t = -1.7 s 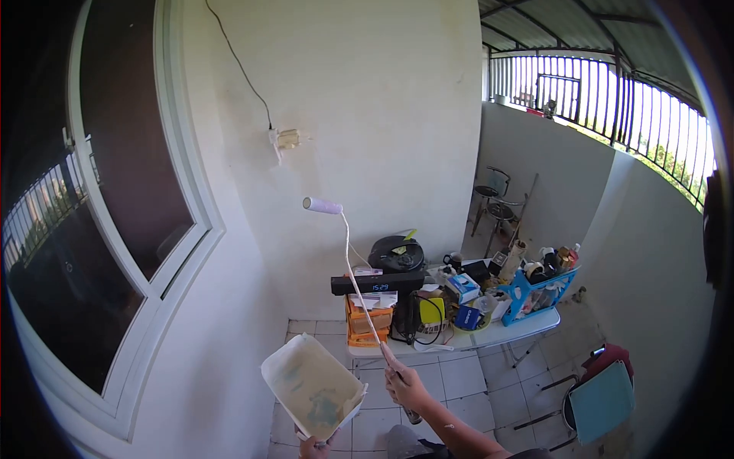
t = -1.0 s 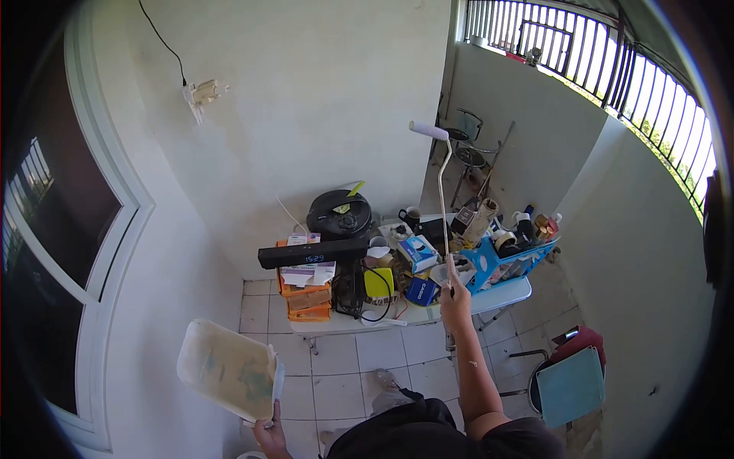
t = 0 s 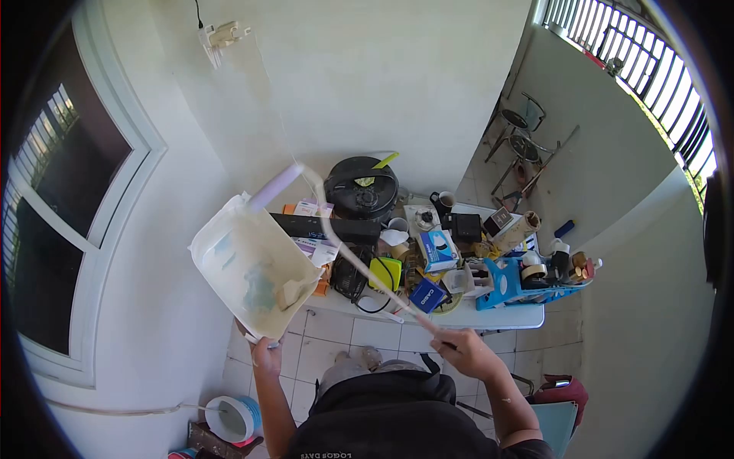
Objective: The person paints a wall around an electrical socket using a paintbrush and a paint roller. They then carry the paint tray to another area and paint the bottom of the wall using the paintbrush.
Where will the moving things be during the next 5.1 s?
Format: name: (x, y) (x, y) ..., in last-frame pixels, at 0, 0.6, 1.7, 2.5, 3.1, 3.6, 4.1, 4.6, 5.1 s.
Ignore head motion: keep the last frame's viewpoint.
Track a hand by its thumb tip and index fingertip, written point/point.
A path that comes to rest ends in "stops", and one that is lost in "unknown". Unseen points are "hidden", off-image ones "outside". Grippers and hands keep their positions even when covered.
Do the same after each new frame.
rectangular white plastic paint tray: (255, 269) (239, 274) (240, 290) (243, 283) (264, 227) (301, 222) (304, 223) (333, 212) (331, 217)
long-handled purple paint roller: (365, 271) (295, 302) (291, 318) (300, 312) (452, 249) (476, 222) (489, 204) (522, 153) (507, 183)
white flat paintbrush: (298, 287) (268, 298) (275, 313) (273, 311) (306, 258) (342, 260) (344, 259) (369, 252) (367, 256)
left hand: (273, 340)/(244, 313) (265, 357)/(227, 330) (262, 370)/(230, 341) (257, 360)/(224, 329) (266, 311)/(239, 277) (293, 303)/(278, 269) (296, 303)/(282, 270) (315, 292)/(298, 255) (313, 295)/(297, 261)
right hand: (436, 344)/(427, 325) (386, 337)/(354, 319) (365, 336)/(336, 320) (378, 337)/(356, 318) (476, 314)/(472, 324) (476, 238)/(476, 246) (489, 221)/(489, 229) (527, 183)/(523, 192) (510, 212)/(507, 221)

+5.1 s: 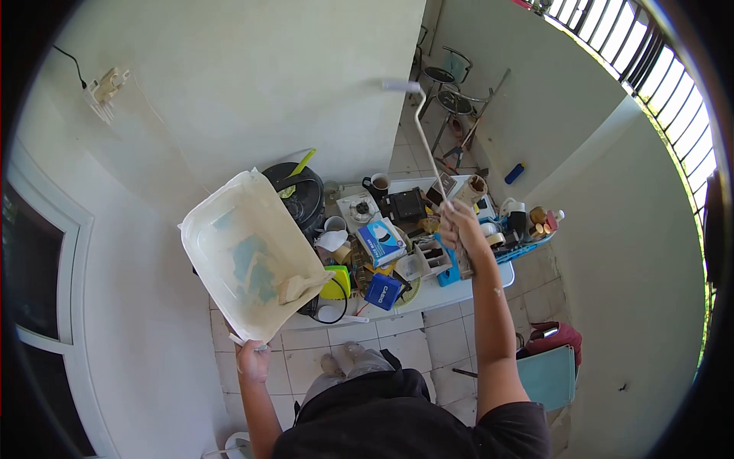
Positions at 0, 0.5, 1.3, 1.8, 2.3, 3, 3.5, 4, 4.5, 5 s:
rectangular white plastic paint tray: (252, 256) (249, 259) (269, 249) (257, 264) (238, 274) (231, 277) (202, 308) (212, 357) (251, 443) outside
long-handled purple paint roller: (436, 169) (406, 201) (436, 129) (403, 161) (373, 203) (389, 152) (397, 28) (249, 137) (251, 401) outside
white flat paintbrush: (302, 286) (297, 287) (315, 282) (304, 294) (284, 300) (279, 300) (251, 321) (259, 362) (276, 422) outside
left hand: (260, 344)/(235, 311) (258, 346)/(231, 315) (268, 338)/(245, 301) (260, 350)/(235, 314) (249, 356)/(224, 323) (244, 358)/(221, 327) (232, 380)/(204, 354) (254, 419)/(222, 399) outside outside
right hand: (446, 202)/(445, 212) (410, 213)/(412, 222) (442, 157)/(440, 169) (409, 197)/(404, 207) (375, 217)/(379, 225) (396, 169)/(390, 172) (405, 51)/(397, 59) (277, 198)/(270, 170) (332, 410)/(319, 397) outside

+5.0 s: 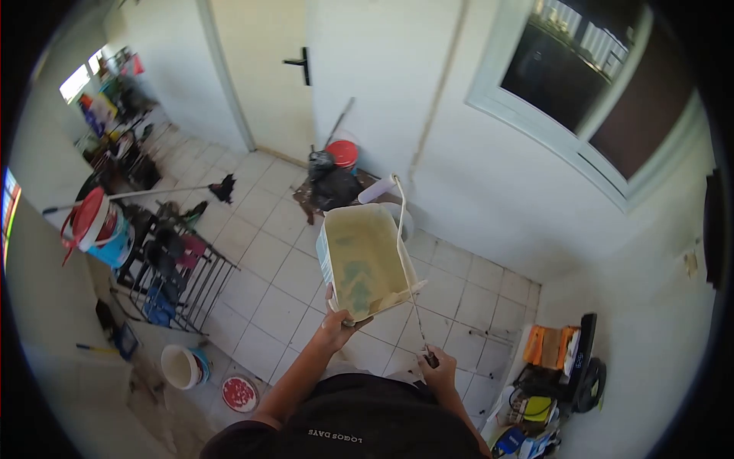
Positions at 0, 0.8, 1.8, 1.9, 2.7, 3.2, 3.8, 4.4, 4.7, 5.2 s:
rectangular white plastic paint tray: (366, 260) (196, 218) (160, 129) (162, 129) (149, 118) (136, 106) (126, 103) (119, 103) (126, 94) (134, 81)
long-handled purple paint roller: (408, 281) (211, 198) (181, 102) (182, 96) (163, 85) (155, 83) (135, 86) (129, 86) (136, 74) (147, 61)
white flat paintbrush: (400, 295) (194, 203) (161, 109) (165, 108) (152, 97) (138, 90) (128, 88) (120, 91) (127, 83) (136, 71)
left hand: (345, 328)/(332, 292) (201, 248)/(193, 241) (163, 138)/(156, 144) (166, 136)/(159, 143) (154, 118)/(148, 127) (139, 106)/(135, 114) (128, 103)/(126, 108) (120, 103)/(118, 108) (125, 96)/(124, 99) (133, 83)/(134, 84)
right hand: (413, 365)/(419, 359) (240, 212)/(247, 207) (189, 106)/(191, 107) (190, 99)/(192, 100) (170, 85)/(171, 87) (158, 83)/(159, 85) (139, 85)/(139, 86) (131, 85)/(131, 87) (135, 75)/(135, 77) (145, 64)/(146, 64)

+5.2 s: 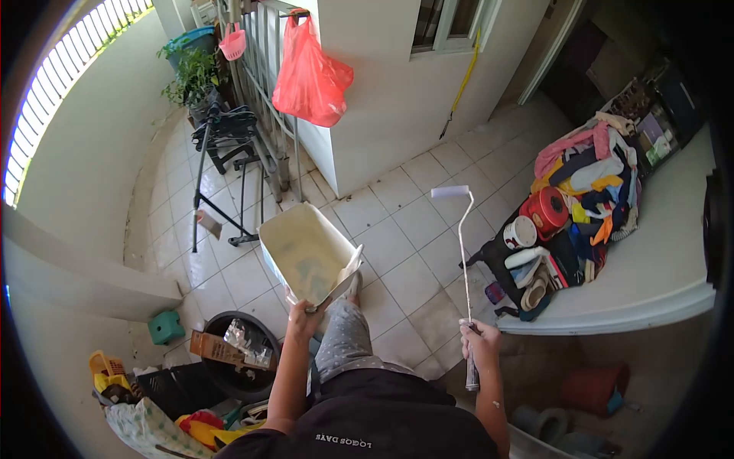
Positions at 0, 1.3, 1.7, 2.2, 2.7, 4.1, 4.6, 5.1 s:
rectangular white plastic paint tray: (309, 255) (326, 230) (326, 245) (327, 243) (336, 245) (328, 242) stops
long-handled purple paint roller: (466, 279) (376, 201) (370, 209) (344, 214) (304, 222) (310, 259) stops
white flat paintbrush: (349, 266) (351, 215) (349, 232) (349, 235) (345, 235) (342, 241) (347, 234) (345, 233)
left hand: (310, 305)/(306, 284) (334, 249)/(322, 245) (335, 262)/(325, 261) (325, 257)/(324, 257) (329, 245)/(320, 245) (321, 268)/(316, 271) (323, 263)/(319, 264) (322, 263)/(321, 263)
right hand: (461, 327)/(459, 326) (404, 203)/(405, 200) (399, 214)/(401, 211) (356, 198)/(356, 196) (323, 226)/(323, 225) (341, 234)/(341, 234) (344, 217)/(346, 219) (345, 224)/(345, 225)

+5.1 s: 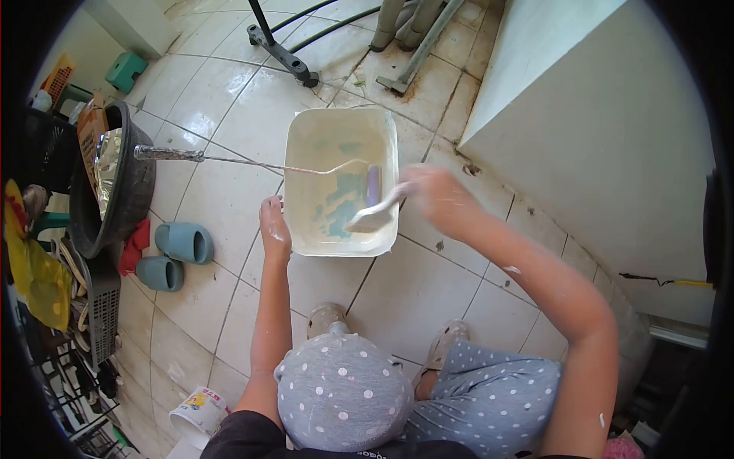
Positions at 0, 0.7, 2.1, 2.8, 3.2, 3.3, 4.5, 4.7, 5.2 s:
white flat paintbrush: (378, 212) (378, 232) (332, 212) (349, 177) (333, 187) (325, 197) (330, 199) (340, 202) (314, 206)
left hand: (274, 201)/(280, 198) (272, 203)/(277, 201) (275, 209)/(286, 207) (274, 211)/(283, 208) (275, 210)/(283, 205) (275, 210)/(282, 203) (276, 210)/(280, 194) (277, 212)/(283, 199) (280, 212)/(294, 207)
right hand: (407, 193)/(403, 195) (408, 173)/(413, 184) (333, 166)/(340, 178) (405, 140)/(393, 151) (364, 162)/(356, 167) (348, 175)/(340, 179) (388, 183)/(367, 194) (378, 174)/(368, 196) (342, 185)/(332, 207)

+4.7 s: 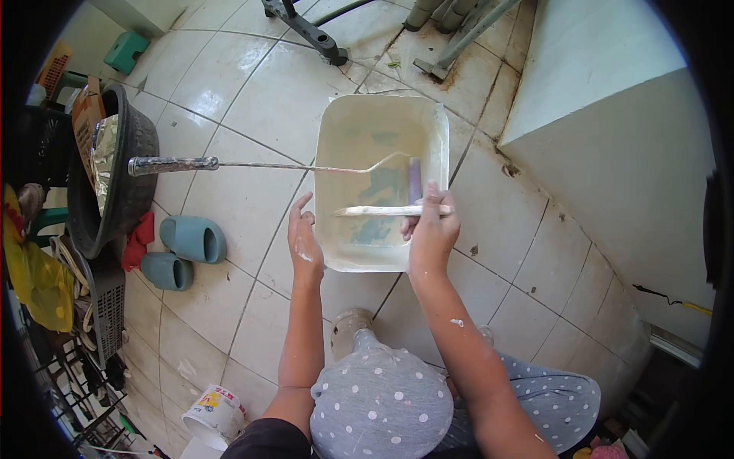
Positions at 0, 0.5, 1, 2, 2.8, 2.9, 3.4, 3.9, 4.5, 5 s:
white flat paintbrush: (388, 211) (353, 211) (363, 212) (352, 197) (357, 200) (375, 206) (369, 213) (402, 202) (340, 206) (380, 198)
left hand: (307, 216)/(312, 198) (310, 217)/(325, 209) (309, 219)/(321, 205) (307, 220)/(318, 206) (306, 220)/(318, 205) (304, 219)/(315, 202) (311, 220)/(323, 196) (308, 221)/(318, 198) (310, 219)/(325, 206) (308, 218)/(324, 206)
right hand: (436, 184)/(423, 208) (389, 190)/(375, 215) (417, 187)/(408, 201) (356, 193)/(362, 193) (388, 186)/(382, 198) (398, 186)/(392, 198) (402, 197)/(397, 207) (400, 207)/(413, 203) (341, 205)/(350, 213) (397, 195)/(399, 204)

